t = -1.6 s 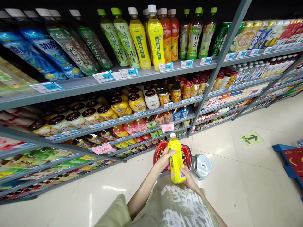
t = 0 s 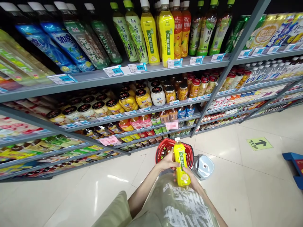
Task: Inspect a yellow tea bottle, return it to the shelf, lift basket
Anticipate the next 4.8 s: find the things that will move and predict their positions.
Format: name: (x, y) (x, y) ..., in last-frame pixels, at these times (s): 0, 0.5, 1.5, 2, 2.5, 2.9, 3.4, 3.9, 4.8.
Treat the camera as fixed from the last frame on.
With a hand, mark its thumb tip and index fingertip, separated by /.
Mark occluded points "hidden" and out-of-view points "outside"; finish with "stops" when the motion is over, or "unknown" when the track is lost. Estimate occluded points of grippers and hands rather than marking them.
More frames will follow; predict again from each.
left hand: (181, 166)/(181, 147) (186, 162)/(182, 148) (186, 161)/(181, 149) (186, 161)/(181, 151) (184, 164)/(184, 149) (187, 162)/(183, 147) (186, 162)/(186, 154) (188, 161)/(184, 153) (188, 164)/(187, 152)
right hand: (183, 167)/(176, 169) (183, 165)/(178, 166) (176, 169)/(176, 166) (176, 168)/(177, 162) unknown

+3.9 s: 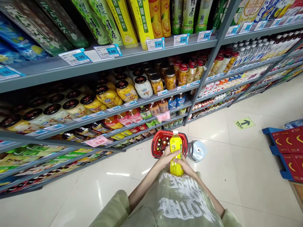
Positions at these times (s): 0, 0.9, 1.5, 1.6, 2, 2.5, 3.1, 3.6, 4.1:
yellow tea bottle with white cap: (176, 155) (179, 156) (174, 152) (177, 154) (182, 152) (181, 152) (174, 151) (175, 150) (185, 155)
left hand: (181, 151)/(177, 144) (180, 154)/(180, 143) (177, 148)/(175, 137) (178, 148)/(175, 137) (179, 147)/(179, 134) (178, 148)/(178, 138) (175, 151)/(172, 137) (173, 143)/(169, 138) (181, 140)/(181, 135)
right hand: (173, 160)/(172, 157) (177, 161)/(175, 155) (170, 159)/(172, 150) (172, 157)/(174, 150) (181, 156)/(174, 147) (181, 157)/(174, 146) (168, 157)/(170, 150) (170, 156)/(171, 148) (189, 152)/(178, 152)

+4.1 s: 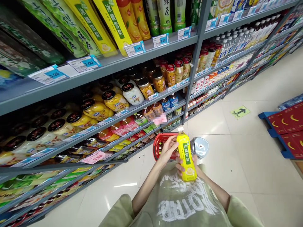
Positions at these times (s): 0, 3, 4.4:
yellow tea bottle with white cap: (186, 156) (82, 21) (83, 22)
left hand: (179, 142)/(179, 137) (89, 25)/(83, 27) (92, 34)/(82, 33)
right hand: (189, 153)/(178, 155) (164, 110)/(162, 106) (107, 39)/(107, 20)

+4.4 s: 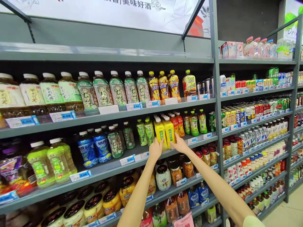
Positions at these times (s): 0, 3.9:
left hand: (162, 140)/(157, 138) outside
right hand: (169, 143)/(171, 134) outside

